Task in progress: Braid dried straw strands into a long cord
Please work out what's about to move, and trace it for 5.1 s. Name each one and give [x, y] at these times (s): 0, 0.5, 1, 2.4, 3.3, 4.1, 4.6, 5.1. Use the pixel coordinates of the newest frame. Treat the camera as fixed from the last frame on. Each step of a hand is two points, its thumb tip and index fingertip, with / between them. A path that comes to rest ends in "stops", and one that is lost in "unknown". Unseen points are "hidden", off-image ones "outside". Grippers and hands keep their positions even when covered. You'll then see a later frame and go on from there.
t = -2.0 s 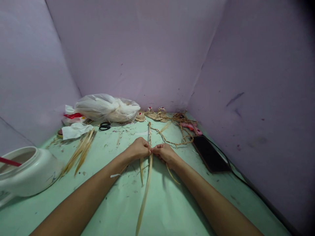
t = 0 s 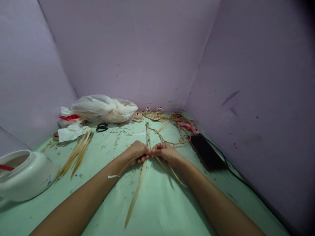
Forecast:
left hand: [150, 153]/[150, 155] [149, 155]/[150, 158] [151, 154]/[151, 155] [152, 155]/[149, 159] [149, 158]/[148, 160] [150, 158]/[147, 160] [148, 160]/[145, 162] [155, 163]/[154, 163]
right hand: [152, 153]/[154, 155] [152, 159]/[151, 161] [154, 150]/[155, 151] [153, 155]/[153, 155] [156, 159]/[154, 160] [151, 154]/[151, 156] [152, 158]/[151, 160] [154, 160]/[153, 159]

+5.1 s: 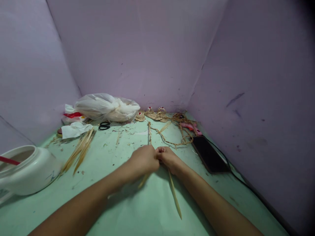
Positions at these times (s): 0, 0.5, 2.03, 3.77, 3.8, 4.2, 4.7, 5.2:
right hand: [156, 159]/[154, 159] [154, 157]/[154, 157] [155, 165]/[154, 168] [155, 161]/[156, 161] [155, 161]/[156, 161] [152, 159]/[154, 159] [157, 161]/[157, 162] [153, 172]/[153, 175]

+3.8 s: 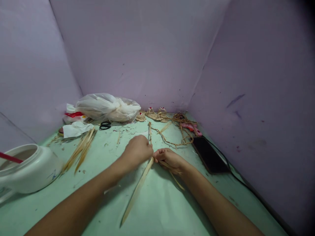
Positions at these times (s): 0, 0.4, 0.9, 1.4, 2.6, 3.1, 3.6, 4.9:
left hand: [153, 152]/[150, 156] [154, 160]/[153, 162] [151, 162]/[151, 162] [152, 163]/[149, 163] [153, 169]/[152, 170] [153, 157]/[154, 163] unknown
right hand: [156, 161]/[156, 161] [153, 159]/[155, 159] [158, 161]/[157, 162] [154, 172]/[154, 175] [155, 162]/[153, 162] [152, 159]/[154, 161] [154, 159]/[155, 160] [152, 172]/[151, 172]

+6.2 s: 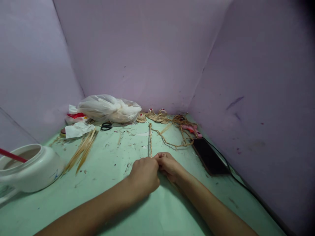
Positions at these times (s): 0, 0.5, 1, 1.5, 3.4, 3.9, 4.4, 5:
left hand: [154, 171]/[154, 173] [152, 162]/[152, 165] [151, 167]/[149, 166] [151, 164]/[150, 165] unknown
right hand: [155, 164]/[155, 163] [151, 163]/[153, 161] [155, 170]/[154, 173] [155, 159]/[155, 159] [150, 165]/[154, 167] stops

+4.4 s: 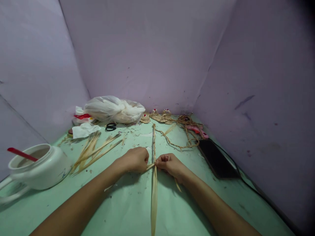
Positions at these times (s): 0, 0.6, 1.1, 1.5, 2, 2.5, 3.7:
single dried straw strand: [133, 172] [132, 172] [128, 180] [136, 196] [148, 198] [166, 200] hidden
left hand: [143, 166]/[144, 168] [143, 169]/[147, 170] [150, 168]/[146, 170] [153, 166]/[150, 169] [153, 166]/[154, 168] [158, 166]/[154, 169] [154, 169]/[153, 166]

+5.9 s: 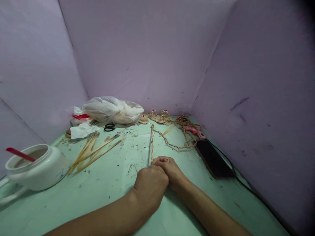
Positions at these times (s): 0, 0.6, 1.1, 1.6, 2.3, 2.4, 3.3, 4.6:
left hand: [157, 178]/[162, 175] [155, 168]/[157, 171] [155, 170]/[151, 169] [154, 172]/[152, 171] [155, 171]/[152, 172] [154, 172]/[152, 173] [162, 181]/[159, 184] [152, 173]/[152, 176]
right hand: [154, 165]/[154, 165] [155, 165]/[158, 169] [159, 168]/[158, 171] [160, 175]/[157, 179] [155, 167]/[156, 171] [156, 170]/[158, 173] [155, 168]/[157, 169] [155, 182]/[152, 186]

